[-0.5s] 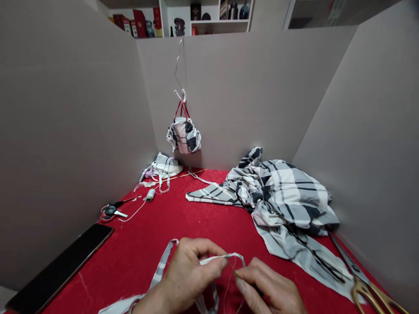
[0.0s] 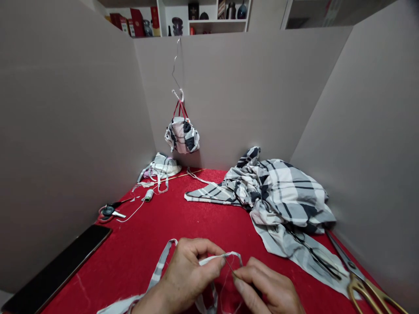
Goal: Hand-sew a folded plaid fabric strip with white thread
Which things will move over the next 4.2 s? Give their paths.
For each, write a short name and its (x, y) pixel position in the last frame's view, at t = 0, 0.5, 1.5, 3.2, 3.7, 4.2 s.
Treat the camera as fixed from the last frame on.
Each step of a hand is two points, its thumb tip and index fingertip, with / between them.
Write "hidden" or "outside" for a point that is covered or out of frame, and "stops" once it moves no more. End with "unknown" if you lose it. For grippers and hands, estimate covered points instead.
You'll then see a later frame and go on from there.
narrow plaid fabric strip: (223, 256) (225, 257) (236, 262) (210, 243) (182, 222) (206, 247)
sewing needle with white thread: hidden (230, 265) (228, 257) hidden hidden (296, 230)
left hand: (221, 259)/(226, 265) (226, 258)/(227, 267) (231, 269)/(237, 275) (210, 242)/(208, 251) (181, 223)/(177, 232) (205, 247)/(203, 253)

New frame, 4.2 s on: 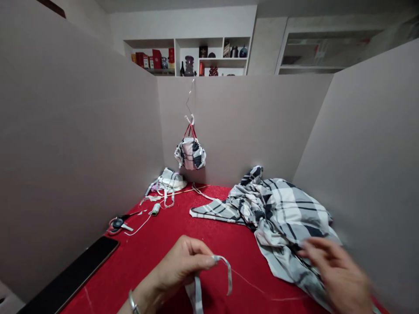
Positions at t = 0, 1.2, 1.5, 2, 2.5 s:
narrow plaid fabric strip: (215, 259) (222, 284) (224, 278) (215, 277) (193, 278)
sewing needle with white thread: (300, 249) (253, 260) (264, 245) (298, 209) (332, 173)
left hand: (215, 259)/(212, 266) (233, 294)/(234, 295) (227, 281)/(225, 286) (209, 279)/(212, 281) (195, 282)/(199, 283)
right hand: (288, 249)/(289, 243) (256, 264)/(249, 259) (265, 249)/(264, 250) unknown

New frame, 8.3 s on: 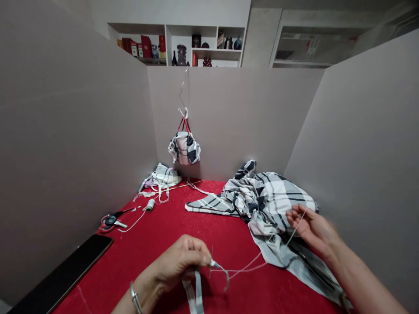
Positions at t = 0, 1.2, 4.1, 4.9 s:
narrow plaid fabric strip: (211, 263) (203, 250) (244, 272) (243, 270)
sewing needle with white thread: (301, 216) (236, 311) hidden (242, 258)
left hand: (209, 261)/(207, 266) (215, 247)/(211, 255) (243, 263)/(243, 284) (241, 263)/(243, 281)
right hand: (293, 207)/(295, 209) outside unknown

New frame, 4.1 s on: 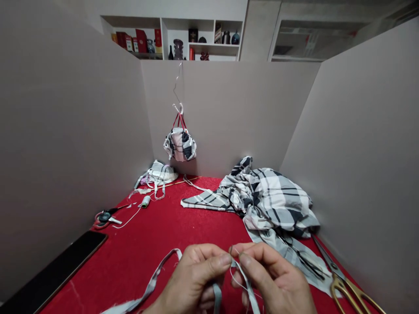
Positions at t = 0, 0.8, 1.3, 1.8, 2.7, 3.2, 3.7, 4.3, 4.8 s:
narrow plaid fabric strip: (232, 263) (231, 262) (232, 261) (233, 261) (234, 262) (235, 261) (235, 261) (235, 261) (220, 285)

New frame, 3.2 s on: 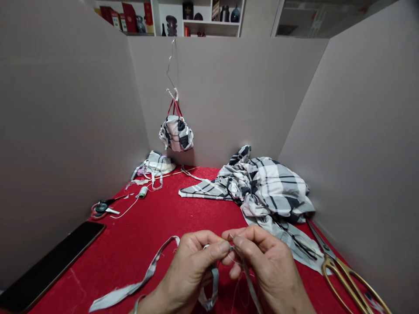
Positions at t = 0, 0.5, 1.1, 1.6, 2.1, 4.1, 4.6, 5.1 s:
narrow plaid fabric strip: (231, 249) (231, 248) (231, 248) (216, 271) (216, 273) hidden (225, 273) (209, 251)
sewing needle with white thread: (230, 237) (230, 237) (230, 237) (230, 238) (230, 238) hidden (223, 263) (319, 284)

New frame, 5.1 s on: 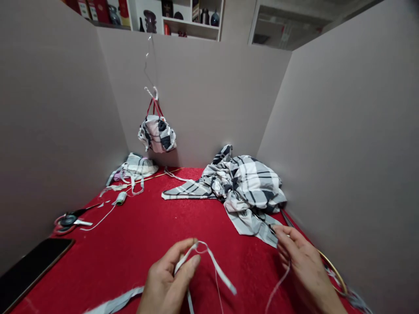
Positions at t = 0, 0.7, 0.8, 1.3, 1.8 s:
narrow plaid fabric strip: (191, 250) (206, 243) (204, 240) (235, 256) (192, 232)
sewing needle with white thread: (288, 264) (275, 250) (278, 248) (265, 283) (243, 256)
black-framed eyeglasses: (274, 230) (270, 221) (273, 219) (247, 276) (226, 274)
left hand: (198, 254)/(198, 252) (197, 226)/(202, 223) (196, 228)/(201, 224) (232, 271)/(248, 269) (198, 246)/(204, 250)
right hand: (271, 230)/(271, 237) (268, 222)/(268, 226) (272, 221)/(273, 228) (261, 271)/(275, 283) (248, 263)/(246, 269)

